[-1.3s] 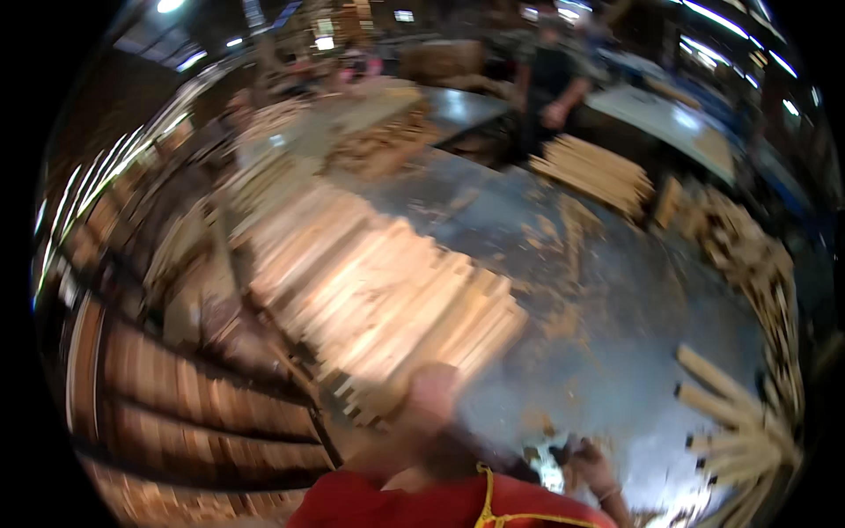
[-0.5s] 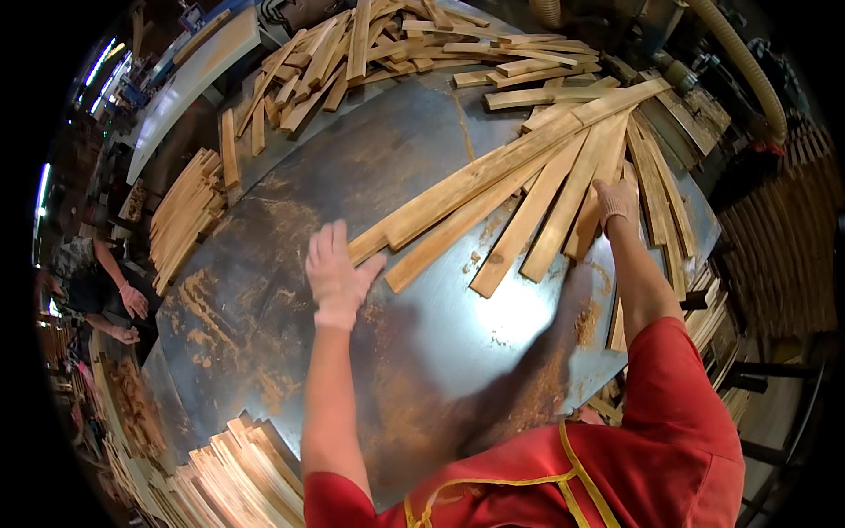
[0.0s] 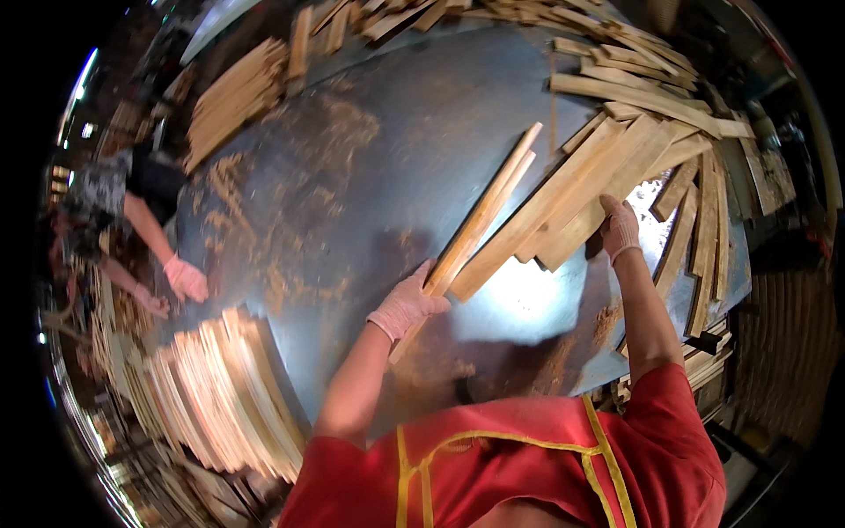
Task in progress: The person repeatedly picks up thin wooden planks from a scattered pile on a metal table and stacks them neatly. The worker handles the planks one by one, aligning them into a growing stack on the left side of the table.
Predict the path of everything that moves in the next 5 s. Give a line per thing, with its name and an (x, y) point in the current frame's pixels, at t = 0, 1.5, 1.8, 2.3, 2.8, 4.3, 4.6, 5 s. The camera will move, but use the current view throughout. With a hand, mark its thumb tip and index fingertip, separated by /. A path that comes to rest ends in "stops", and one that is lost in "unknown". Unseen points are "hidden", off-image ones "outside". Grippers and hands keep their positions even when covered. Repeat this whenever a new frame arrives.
thin wooden plank: (475, 218) (264, 385) hidden hidden hidden hidden hidden hidden
thin wooden plank: (478, 235) (272, 385) hidden hidden hidden hidden hidden hidden
thin wooden plank: (535, 211) (435, 251) (405, 313) (384, 312) (285, 386) hidden hidden hidden
thin wooden plank: (581, 198) (470, 256) (452, 277) (390, 316) (295, 391) hidden hidden hidden
thin wooden plank: hidden (625, 189) (625, 189) (625, 189) (625, 189) (311, 381) (302, 364) (282, 377)
thin wooden plank: hidden hidden hidden (597, 183) (523, 220) (342, 349) (314, 358) (295, 376)
thin wooden plank: hidden hidden hidden hidden hidden (330, 428) (330, 428) (369, 406)
thin wooden plank: hidden hidden hidden hidden hidden hidden (576, 202) (536, 229)
left hand: (449, 302)/(434, 260) (324, 415)/(292, 401) (402, 378)/(371, 351) (389, 382)/(369, 366) (323, 432)/(289, 424) (348, 394)/(354, 391) (341, 392)/(328, 387) (373, 370)/(340, 345)
right hand: (603, 195)/(605, 195) (442, 287)/(430, 270) (446, 263)/(461, 233) (391, 364)/(394, 341) (472, 273)/(468, 236) (412, 407)/(414, 395) (396, 421)/(384, 396) (533, 227)/(528, 188)

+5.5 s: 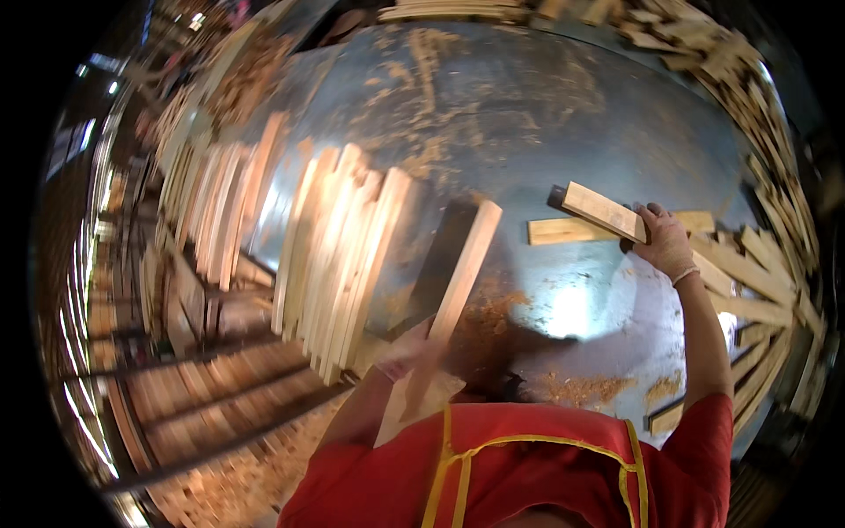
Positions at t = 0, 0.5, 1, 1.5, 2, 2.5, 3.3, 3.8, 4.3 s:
thin wooden plank: (449, 310) (281, 317) hidden hidden hidden hidden hidden hidden hidden
thin wooden plank: (588, 231) (527, 220) (424, 249) hidden hidden hidden hidden hidden hidden
thin wooden plank: (621, 220) (470, 215) (428, 238) hidden hidden hidden hidden hidden hidden
thin wooden plank: hidden hidden (698, 321) (712, 320) (722, 337) (483, 301) (416, 269) hidden hidden
thin wooden plank: (717, 373) (717, 373) (717, 373) (717, 373) (691, 365) (495, 298) (429, 282) hidden hidden
thin wooden plank: hidden hidden hidden (734, 314) (734, 314) (734, 314) (732, 315) (608, 304) (507, 334)
thin wooden plank: hidden hidden hidden hidden hidden hidden (729, 230) (650, 179) (571, 246)
left hand: (445, 338)/(451, 320) (413, 306)/(386, 270) (394, 305)/(375, 268) (550, 322)/(557, 274) (632, 367)/(644, 341) (442, 388)/(438, 353) (513, 336)/(516, 286) (538, 348)/(545, 309) (469, 377)/(479, 364)
right hand: (633, 246)/(636, 206) (519, 238)/(545, 190) (564, 299)/(582, 257) (662, 317)/(665, 312) (703, 361)/(705, 347) (470, 318)/(488, 315) (686, 328)/(691, 316) (693, 252)/(701, 219) (581, 335)/(595, 311)

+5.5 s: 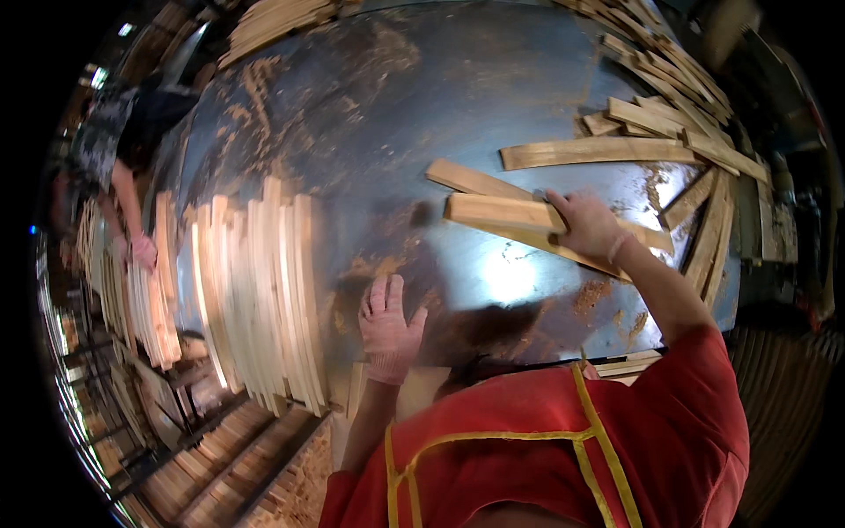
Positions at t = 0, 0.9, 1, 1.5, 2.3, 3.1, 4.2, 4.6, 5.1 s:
thin wooden plank: (528, 216) (335, 264) (329, 275) (331, 289) hidden hidden hidden hidden hidden
thin wooden plank: (522, 235) (314, 255) (313, 276) (317, 284) hidden hidden hidden hidden hidden
thin wooden plank: (601, 152) (601, 152) (601, 152) (601, 152) (346, 253) (324, 289) hidden hidden hidden
thin wooden plank: hidden (565, 124) (565, 124) (487, 103) (478, 232) (341, 292) hidden hidden hidden
thin wooden plank: hidden hidden hidden (680, 163) (680, 163) (614, 208) (395, 260) (383, 268) hidden
thin wooden plank: hidden hidden hidden hidden hidden (618, 161) (407, 243) (382, 264) hidden
thin wooden plank: hidden hidden hidden hidden hidden hidden (690, 199) (690, 199) (630, 242)
left hand: (424, 312)/(398, 277) (351, 340)/(304, 320) (348, 340)/(304, 323) (454, 294)/(422, 252) (383, 342)/(368, 327) (415, 354)/(393, 322) (415, 315)/(391, 303) (375, 316)/(342, 288) (546, 287)/(543, 237)
right hand: (558, 242)/(547, 190) (502, 233)/(516, 191) (539, 196)/(545, 151) (523, 165)/(516, 115) (493, 284)/(498, 241) (583, 229)/(578, 200) (419, 286)/(427, 266) (649, 220)/(656, 218) (607, 285)/(614, 249)

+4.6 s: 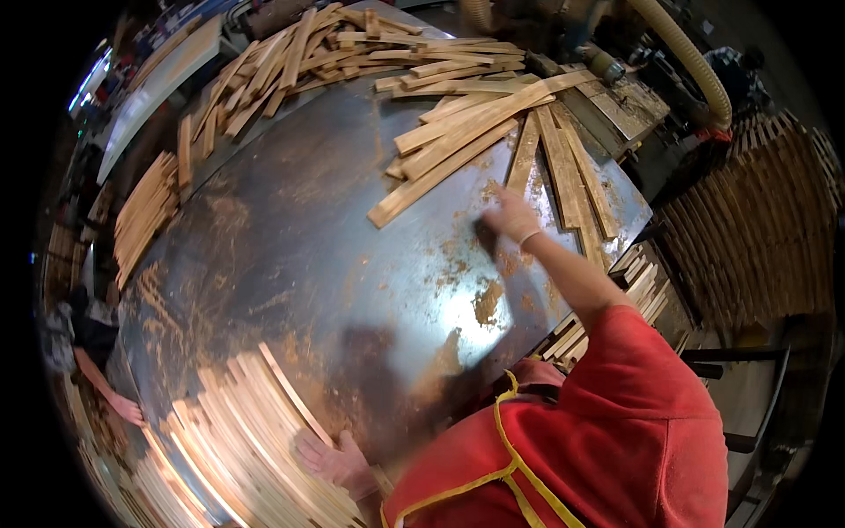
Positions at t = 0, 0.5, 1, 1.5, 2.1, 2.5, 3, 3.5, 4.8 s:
thin wooden plank: (524, 156) (489, 237) (309, 399) (315, 420) hidden hidden hidden hidden hidden
thin wooden plank: (442, 172) (442, 172) (358, 217) (315, 414) (314, 431) hidden hidden hidden hidden
thin wooden plank: hidden hidden (459, 271) (459, 271) (437, 309) (421, 303) (345, 385) (325, 374) (312, 403)
thin wooden plank: hidden hidden hidden (406, 203) (406, 203) (390, 202) (324, 347) (302, 363) (319, 396)
left hand: (340, 438)/(300, 431) (443, 328)/(411, 295) (386, 418)/(346, 405) (363, 464)/(329, 456) (431, 383)/(393, 354) (413, 383)/(386, 362) (364, 425)/(356, 418) (396, 418)/(354, 406) (362, 434)/(324, 427)
right hand: (488, 209)/(496, 201) (489, 289)/(477, 256) (405, 228)/(401, 213) (344, 450)/(344, 440) (425, 287)/(400, 270) (414, 208)/(396, 187) (329, 359)/(333, 355) (341, 393)/(347, 361) (380, 456)/(378, 442)

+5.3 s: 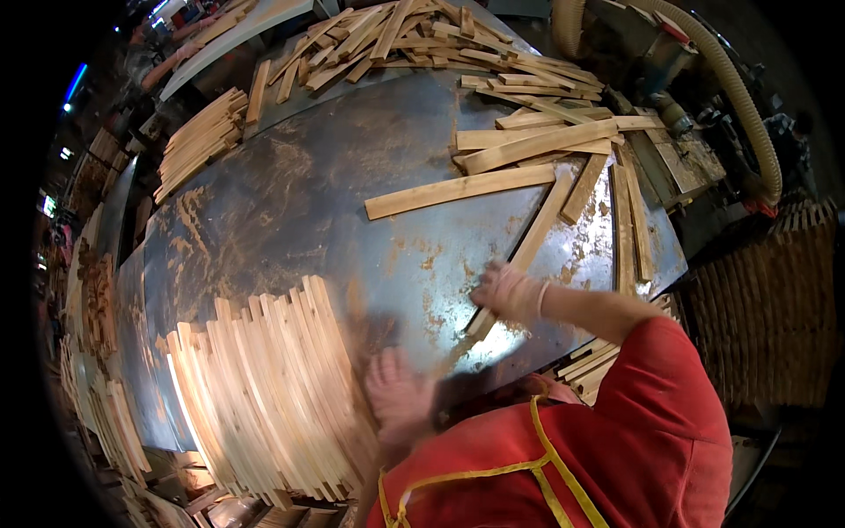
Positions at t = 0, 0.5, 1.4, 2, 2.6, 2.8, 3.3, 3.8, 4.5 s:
thin wooden plank: (526, 251) (511, 245) (377, 383) (364, 374) hidden hidden hidden hidden hidden
thin wooden plank: (459, 190) (459, 190) (459, 190) (459, 190) (459, 190) (459, 190) (444, 199) (395, 308) (289, 360)
thin wooden plank: (535, 145) (473, 170) (453, 324) (309, 368) (297, 406) (314, 390) (265, 398) (248, 437) hidden
thin wooden plank: hidden (497, 149) (427, 262) (425, 258) (354, 372) (356, 369) (356, 369) hidden hidden
left hand: (428, 379)/(396, 349) (471, 351)/(456, 318) (420, 462)/(417, 437) (384, 453)/(355, 443) (407, 438)/(370, 427) (404, 443)/(372, 430) (291, 430)/(268, 425) (420, 394)/(374, 384) (335, 432)/(325, 417)
right hand: (497, 310)/(486, 300) (522, 171)/(506, 138) (445, 294)/(444, 278) (416, 267)/(417, 235) (377, 409)/(371, 391) (413, 414)/(390, 399) (437, 232)/(433, 208) (386, 305)/(388, 299) (291, 405)/(291, 400)

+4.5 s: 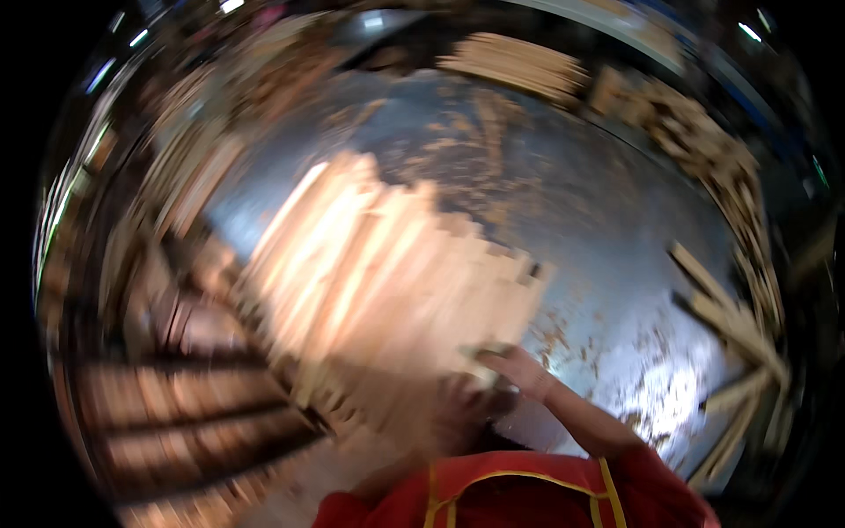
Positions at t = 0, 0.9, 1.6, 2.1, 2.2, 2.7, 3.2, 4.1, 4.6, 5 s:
thin wooden plank: hidden (662, 285) (554, 348) (483, 329) (487, 317) (410, 285) hidden hidden hidden hidden
thin wooden plank: hidden (744, 327) (659, 303) (518, 337) (508, 325) (458, 305) hidden hidden hidden hidden
thin wooden plank: hidden (667, 247) (667, 247) (667, 247) (667, 247) (667, 247) (656, 241) (524, 322) (431, 307) (431, 318)
thin wooden plank: hidden hidden (729, 343) (729, 343) (729, 343) (716, 340) (641, 355) (526, 326) (426, 298) (424, 306)
thin wooden plank: hidden hidden hidden hidden hidden hidden (661, 353) (661, 353) (670, 355) (514, 320)
left hand: (472, 410)/(479, 393) (538, 392)/(553, 353) (580, 373)/(577, 347) (488, 352)/(466, 319) (491, 349)/(469, 311) (432, 332)/(415, 294) (539, 388)/(544, 352) (518, 377)/(495, 365) (418, 360)/(389, 326) (480, 366)/(454, 331)
right hand: (482, 365)/(473, 357) (669, 308)/(674, 282) (668, 342)/(676, 318) (509, 364)/(504, 361) (490, 388)/(480, 374) (674, 336)/(677, 320) (676, 296)/(683, 278) (496, 405)/(505, 385) (657, 359)/(664, 332) (518, 292)/(520, 298)

